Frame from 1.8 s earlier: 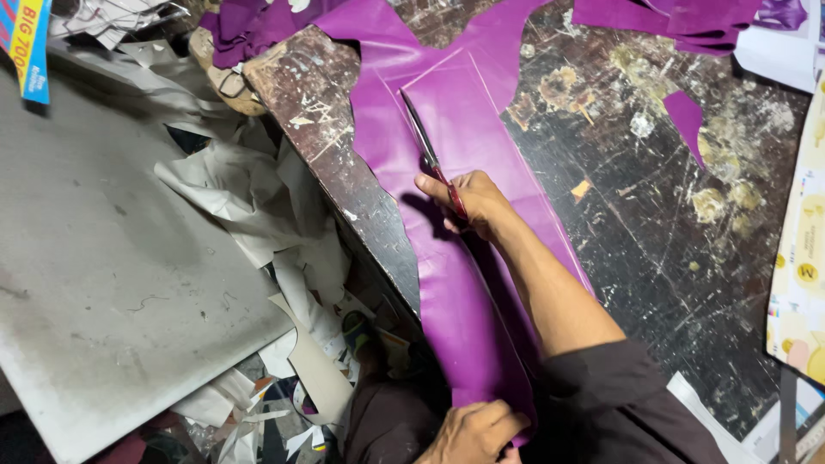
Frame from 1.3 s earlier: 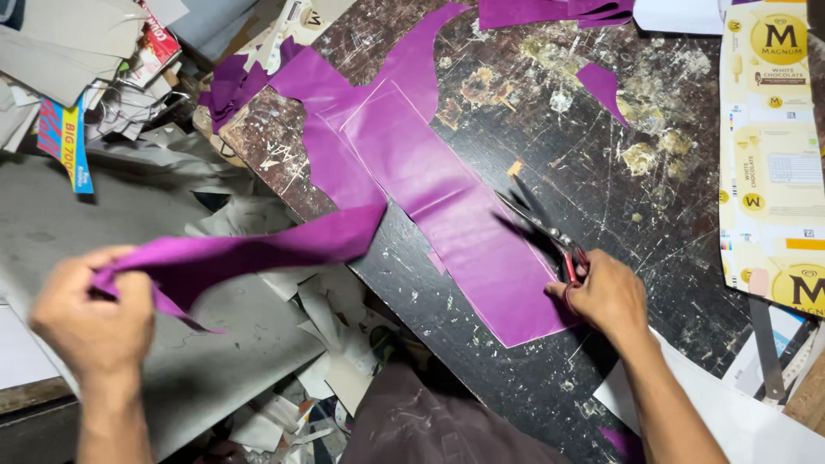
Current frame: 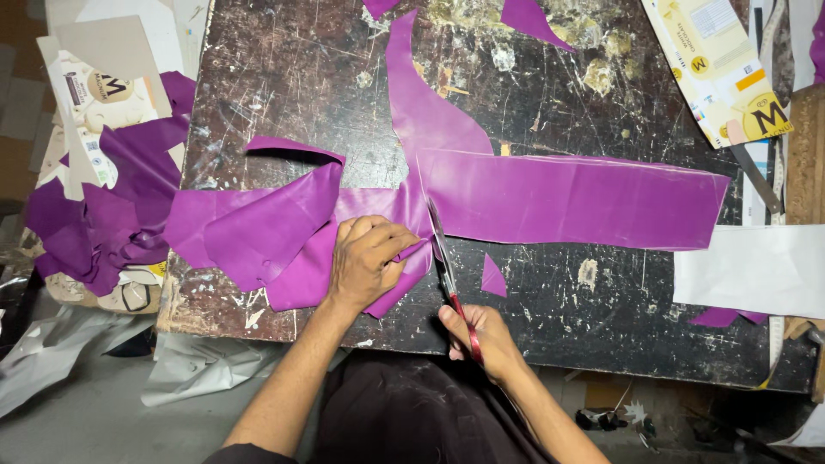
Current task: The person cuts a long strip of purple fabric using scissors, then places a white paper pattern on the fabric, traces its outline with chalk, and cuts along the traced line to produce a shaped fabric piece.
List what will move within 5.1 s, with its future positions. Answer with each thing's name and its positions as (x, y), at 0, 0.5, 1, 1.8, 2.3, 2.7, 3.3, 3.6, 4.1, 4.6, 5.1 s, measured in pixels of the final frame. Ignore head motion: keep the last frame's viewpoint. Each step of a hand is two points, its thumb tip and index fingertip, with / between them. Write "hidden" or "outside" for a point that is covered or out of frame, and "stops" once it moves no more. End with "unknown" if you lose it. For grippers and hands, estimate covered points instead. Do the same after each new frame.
red-handled scissors: (451, 290) (447, 261) (437, 228) (619, 338) (693, 308) (703, 300) (664, 281) (665, 281) (655, 275) (621, 260) (590, 245)
long rectangular purple fabric strip: (567, 201) (567, 201) (567, 201) (485, 192) (450, 230) (437, 261) (435, 260) (434, 257) (437, 248) (437, 245) (454, 241)
irregular purple fabric remnant: (284, 238) (285, 237) (279, 234) (384, 178) stops
left hand: (403, 257)/(412, 240) (401, 258)/(414, 239) (400, 254)/(409, 243) (416, 199)/(425, 164) (596, 311)/(593, 297) (625, 313)/(624, 304) (627, 316)/(629, 310) (628, 316)/(629, 308) (632, 319)/(637, 309) (636, 318)/(640, 312) (639, 319)/(643, 313)
right hand: (443, 310)/(456, 337) (439, 279)/(450, 308) (429, 242)/(432, 275) (616, 358)/(604, 380) (701, 331)/(709, 350) (728, 329)/(747, 329) (685, 311)/(711, 310) (683, 315)/(710, 310) (657, 302)/(688, 297) (628, 287)/(653, 286) (600, 276)/(630, 270)

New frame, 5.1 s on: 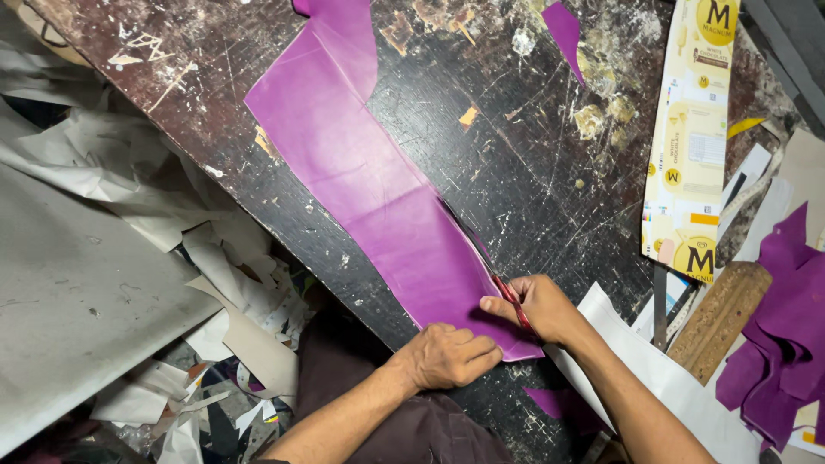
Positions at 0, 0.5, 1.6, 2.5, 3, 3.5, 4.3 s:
red-handled scissors: (491, 271) (475, 246) (409, 158) (377, 113) (365, 108) (554, 166) (561, 168)
long rectangular purple fabric strip: (387, 206) (392, 213) (399, 227) (410, 232) (374, 208) (383, 226) (460, 293)
irregular purple fabric remnant: (348, 32) (348, 32) (348, 32) (348, 32) (348, 32) outside outside
left hand: (485, 354)/(491, 351) (488, 357)/(493, 354) (490, 374)/(496, 366) (488, 360)/(502, 352) (273, 32)/outside outside (318, 42)/(315, 39)
right hand: (480, 301)/(509, 317) (466, 278)/(497, 292) (398, 181)/(439, 205) (369, 137)/(413, 158) (345, 145)/(393, 160) (529, 227)/(556, 226) (446, 266)/(459, 276)

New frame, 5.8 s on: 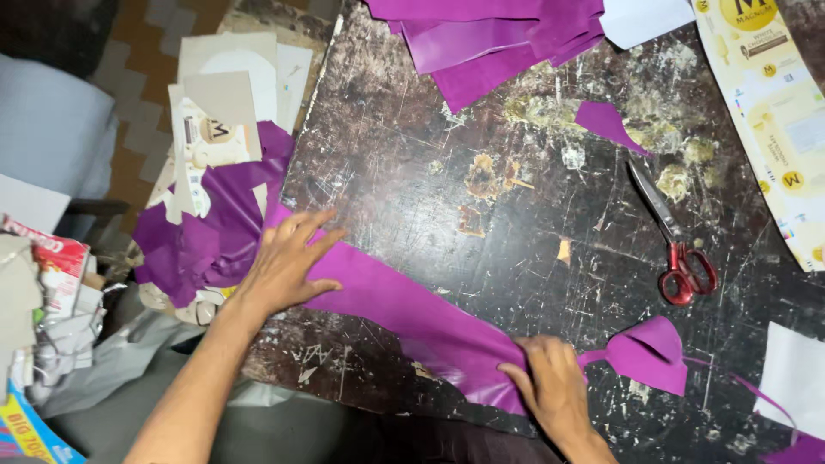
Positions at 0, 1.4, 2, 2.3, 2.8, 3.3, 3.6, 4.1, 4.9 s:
irregular purple fabric remnant: (406, 316) (483, 301) (463, 294) (474, 295) (522, 321) (590, 324) stops
long white paper pattern with square end: (794, 380) (794, 380) (794, 380) (794, 380) (794, 380) outside outside outside (647, 308)
left hand: (343, 288)/(349, 228) (430, 360)/(403, 341) (432, 230)/(422, 177) (451, 297)/(435, 235) (472, 308)/(438, 248) (627, 405)/(625, 336) (647, 371)/(639, 340) outside (662, 304)/(641, 283)
right hand: (502, 362)/(521, 335) (693, 418)/(698, 370) (591, 362)/(627, 325) (628, 364)/(671, 333) (730, 408)/(759, 393) outside outside outside outside

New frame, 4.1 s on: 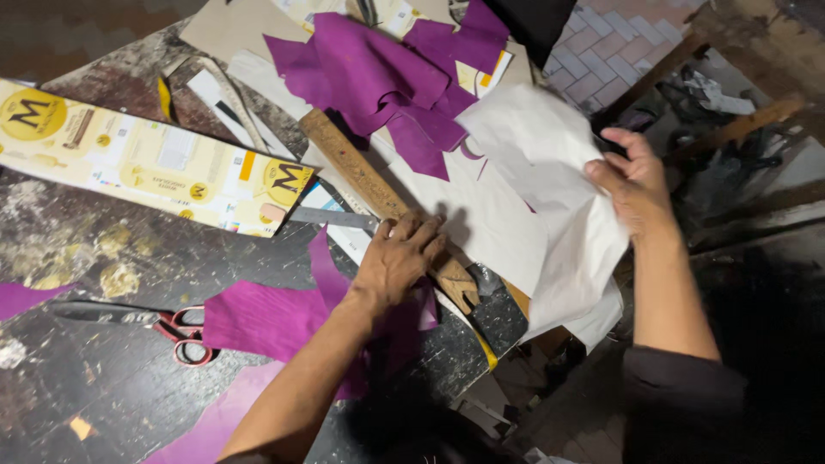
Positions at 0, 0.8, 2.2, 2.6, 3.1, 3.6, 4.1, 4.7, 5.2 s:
long white paper pattern with square end: (561, 206) (288, 323) (279, 337) (278, 331) (268, 324) (259, 322) (260, 321) (263, 331) (264, 351)
wide curved wooden ruler: (387, 206) (251, 266) stops
long white paper pattern with pointed end: hidden (281, 152) (281, 152) (281, 152) (281, 152) (281, 152) (281, 152) (281, 152) (403, 238)
large bunch of purple fabric scraps: (374, 84) (374, 84) (374, 84) (374, 84) (374, 84) (376, 64) (351, 67) (352, 79) (352, 79)
left hand: (410, 276)/(449, 228) (275, 324)/(249, 327) (276, 329)/(216, 317) (279, 338)/(216, 325) (279, 342)/(213, 339) (286, 351)/(223, 344) (284, 352)/(220, 347) (270, 341)/(211, 329) (272, 354)/(218, 345)
right hand: (585, 166)/(602, 129) (492, 274)/(489, 224) (490, 263)/(500, 208) (375, 221)/(379, 185) (325, 172)/(336, 116) (420, 28)/(424, 9) (370, 122)/(382, 53) (517, 246)/(544, 209) (445, 266)/(446, 262)

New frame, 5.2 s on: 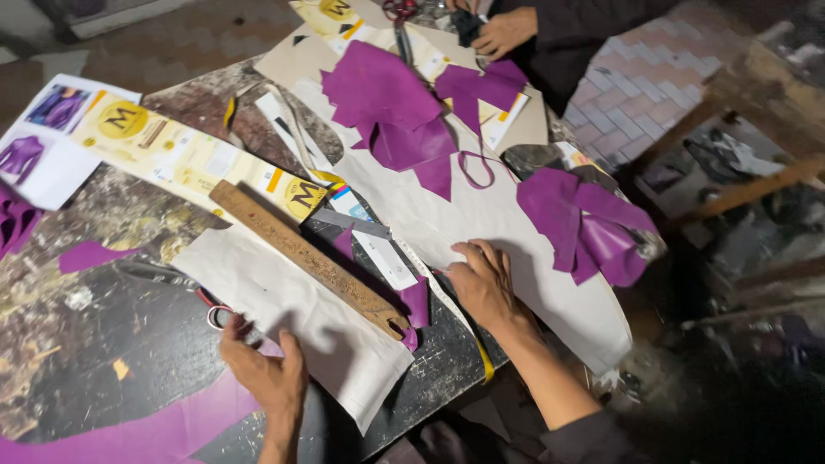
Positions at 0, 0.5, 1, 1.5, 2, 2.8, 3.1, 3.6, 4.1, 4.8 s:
long white paper pattern with pointed end: (406, 213) (391, 261) (383, 270) (357, 273) (353, 208) (353, 215) (335, 223) (272, 269) (208, 292) (232, 306)
small white paper pattern: hidden (441, 235) (442, 234) (445, 177) (393, 279) (392, 302) (369, 324) (243, 389) (244, 405) (295, 375)
large cardboard sleeve pattern with white back: (535, 264) (535, 264) (535, 264) (535, 264) (535, 264) (500, 216) (521, 206) (442, 73) (411, 117) (411, 117)
left hand: (288, 332)/(243, 315) (389, 325)/(385, 326) (375, 334)/(374, 335) (345, 338)/(341, 331) (403, 341)/(364, 322) (377, 343)/(374, 322) (346, 359)/(335, 344) (224, 439)/(194, 426) (232, 454)/(190, 435) (288, 402)/(254, 390)
right hand: (452, 275)/(453, 272) (438, 357)/(441, 337) (478, 298)/(474, 268) (486, 212)/(484, 205) (432, 325)/(427, 317) (510, 271)/(507, 241) (577, 236)/(572, 206) (484, 90)/(467, 76) (544, 218)/(541, 204) (552, 162)/(564, 171)

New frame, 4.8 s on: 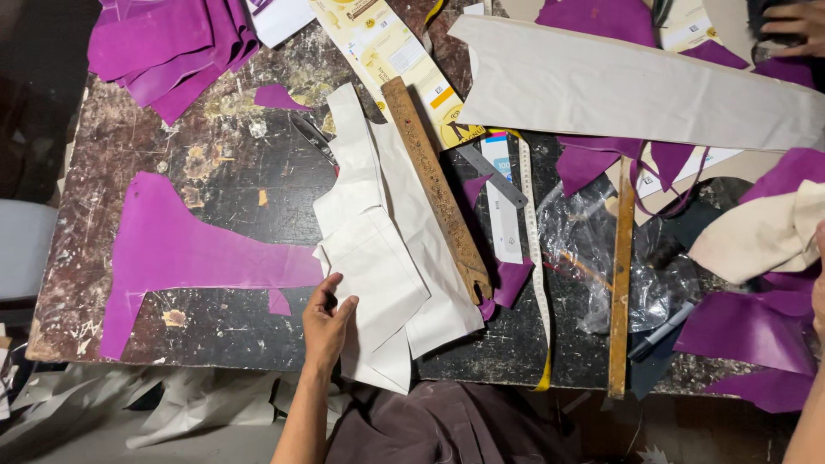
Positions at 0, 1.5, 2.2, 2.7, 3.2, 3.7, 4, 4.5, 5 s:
long white paper pattern with pointed end: (355, 193) (352, 189) (353, 194) (370, 198) (370, 192) (372, 246) (371, 242) (371, 243) (380, 239)
small white paper pattern: (374, 277) (371, 282) (371, 284) (381, 279) (355, 275) (256, 295) (261, 301) stops
large cardboard sleeve pattern with white back: (632, 90) (623, 89) outside (645, 190) (619, 196) stops
small bunch of glossy purple fabric scraps: (767, 309) (713, 321) (713, 321) (713, 321) (713, 321) (713, 321) (713, 321) (713, 321) hidden
cream cloth piece: (761, 235) (648, 267) (648, 267) (648, 267) (648, 267) (648, 267) (648, 267) (648, 267) hidden
left hand: (359, 294)/(339, 268) (355, 301)/(337, 279) (356, 304)/(340, 282) (358, 297)/(342, 273) (320, 303)/(315, 273) (247, 323)/(235, 307) (255, 325)/(241, 305) (262, 330)/(250, 313) (255, 326)/(248, 308)
right hand: (770, 217)/(778, 235) (662, 144)/(649, 91) outside (669, 284)/(680, 259) (447, 349)/(444, 336) (416, 343)/(426, 320) (393, 316)/(415, 295) (378, 283)/(394, 278) (385, 283)/(399, 273)

